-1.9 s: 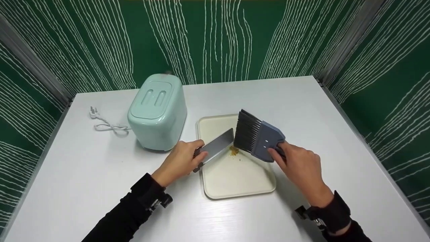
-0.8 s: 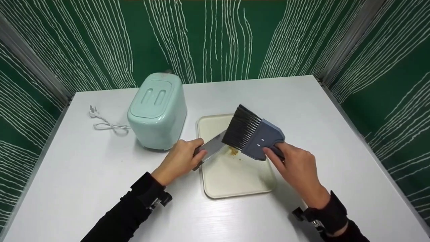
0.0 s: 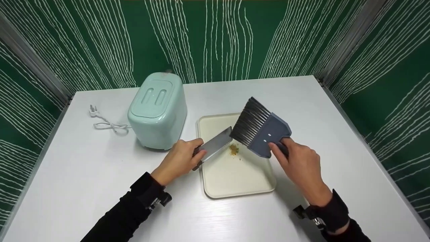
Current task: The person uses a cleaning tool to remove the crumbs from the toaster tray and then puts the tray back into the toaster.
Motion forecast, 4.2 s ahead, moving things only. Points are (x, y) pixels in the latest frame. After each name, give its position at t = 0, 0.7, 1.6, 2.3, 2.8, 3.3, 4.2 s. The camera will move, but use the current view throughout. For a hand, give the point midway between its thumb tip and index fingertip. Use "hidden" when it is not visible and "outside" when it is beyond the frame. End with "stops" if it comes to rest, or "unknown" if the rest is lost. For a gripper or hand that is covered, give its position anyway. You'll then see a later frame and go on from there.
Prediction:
blue hand brush with black bristles: (263, 130) (249, 138) (259, 133) (261, 131) (257, 147) (241, 172) (249, 159)
right hand: (284, 148) (273, 154) (282, 151) (283, 148) (283, 161) (269, 177) (276, 168)

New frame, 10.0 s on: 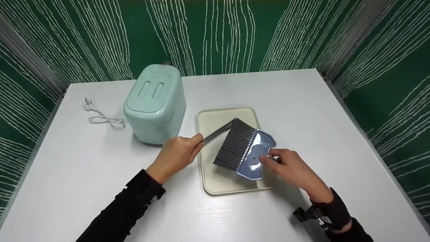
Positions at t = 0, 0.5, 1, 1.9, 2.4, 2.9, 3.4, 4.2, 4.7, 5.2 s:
metal toaster crumb tray: (215, 134) (216, 134) (217, 133) (211, 131) (209, 131) (207, 131) (205, 129) (207, 128) (209, 126) (215, 124)
blue hand brush with black bristles: (248, 151) (249, 152) (249, 151) (267, 136) (283, 126) (295, 124) (295, 125) (294, 129) stops
left hand: (208, 143) (209, 143) (209, 143) (206, 140) (208, 140) (207, 139) (206, 138) (205, 139) (212, 136) (221, 133)
right hand: (274, 161) (273, 161) (275, 160) (293, 150) (305, 143) (316, 138) (316, 138) (315, 139) (304, 130) (266, 129)

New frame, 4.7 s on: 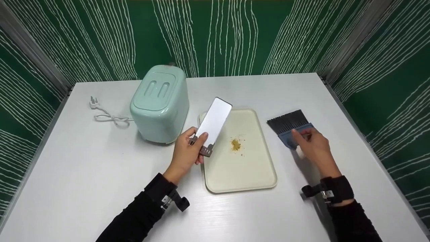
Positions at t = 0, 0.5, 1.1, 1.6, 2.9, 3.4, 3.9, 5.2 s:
metal toaster crumb tray: (212, 125) (218, 123) (226, 124) (222, 124) (224, 129) (210, 140) (190, 157) (154, 170)
left hand: (215, 135) (224, 132) (230, 133) (229, 131) (213, 144) (200, 135) (183, 127) (148, 104)
right hand: (305, 131) (268, 130) (232, 139) (228, 140) (229, 142) (216, 154) (198, 171) (161, 185)

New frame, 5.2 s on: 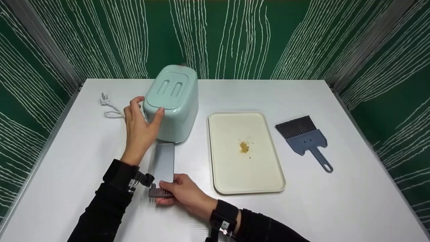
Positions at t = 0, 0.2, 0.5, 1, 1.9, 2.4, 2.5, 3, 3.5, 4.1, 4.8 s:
metal toaster crumb tray: (163, 168) (162, 165) (162, 161) (162, 154) (163, 148) (163, 147) (163, 147) (164, 145) (165, 144) (165, 143) hidden
right hand: (170, 183) (169, 180) (165, 174) (164, 164) (167, 155) (168, 154) (169, 154) (174, 151) (173, 153) (174, 151) (174, 149)

